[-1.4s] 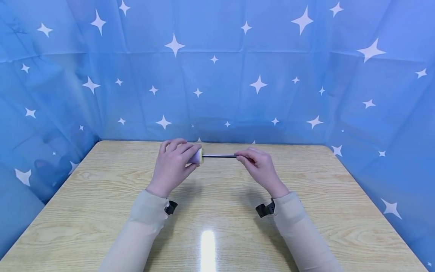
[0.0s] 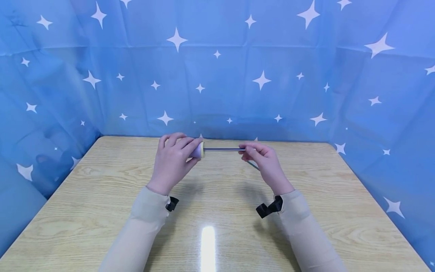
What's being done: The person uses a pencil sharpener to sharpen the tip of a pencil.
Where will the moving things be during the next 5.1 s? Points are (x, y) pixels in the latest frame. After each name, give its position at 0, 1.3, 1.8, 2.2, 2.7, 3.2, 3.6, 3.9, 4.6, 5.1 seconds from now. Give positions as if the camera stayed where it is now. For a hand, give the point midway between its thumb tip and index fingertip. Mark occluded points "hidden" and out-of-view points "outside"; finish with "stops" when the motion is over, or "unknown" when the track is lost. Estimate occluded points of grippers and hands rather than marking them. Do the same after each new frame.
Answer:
purple and yellow pencil sharpener: (196, 150) (199, 152) (190, 159) (192, 156) (194, 152) (199, 153) (194, 157) (195, 157) stops
left hand: (205, 150) (206, 149) (202, 160) (201, 156) (201, 150) (205, 151) (204, 157) stops
right hand: (248, 147) (245, 156) stops

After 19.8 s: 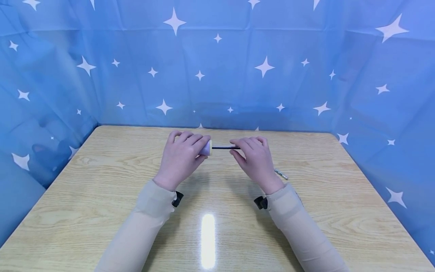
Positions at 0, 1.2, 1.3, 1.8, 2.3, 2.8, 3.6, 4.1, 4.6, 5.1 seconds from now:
purple and yellow pencil sharpener: (205, 148) (205, 147) (205, 147) (202, 147) (194, 141) (204, 147) (208, 148) (205, 151) (209, 151) (216, 154)
dark blue pencil: (232, 148) (232, 147) (232, 147) (230, 146) (232, 142) (231, 147) (234, 151) (232, 149) (234, 152) (240, 156)
left hand: (213, 147) (213, 147) (213, 147) (210, 145) (203, 139) (211, 145) (215, 144) (215, 151) (216, 148) (222, 149)
right hand: (236, 147) (237, 148) (237, 148) (239, 147) (243, 144) (237, 148) (238, 152) (236, 150) (235, 154) (240, 157)

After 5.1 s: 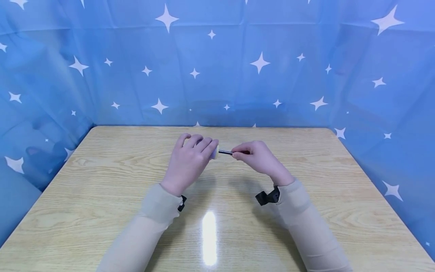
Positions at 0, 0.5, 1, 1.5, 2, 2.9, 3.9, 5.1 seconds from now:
purple and yellow pencil sharpener: (212, 152) (196, 146) (206, 146) (196, 146) (199, 143) (198, 145) (198, 142) (198, 141)
dark blue pencil: (237, 153) (224, 147) (232, 146) (225, 144) (226, 144) (227, 146) (226, 142) (226, 138)
left hand: (218, 147) (204, 146) (212, 142) (206, 147) (205, 139) (207, 143) (206, 138) (206, 137)
right hand: (236, 154) (232, 148) (237, 148) (236, 145) (238, 146) (234, 147) (242, 144) (252, 140)

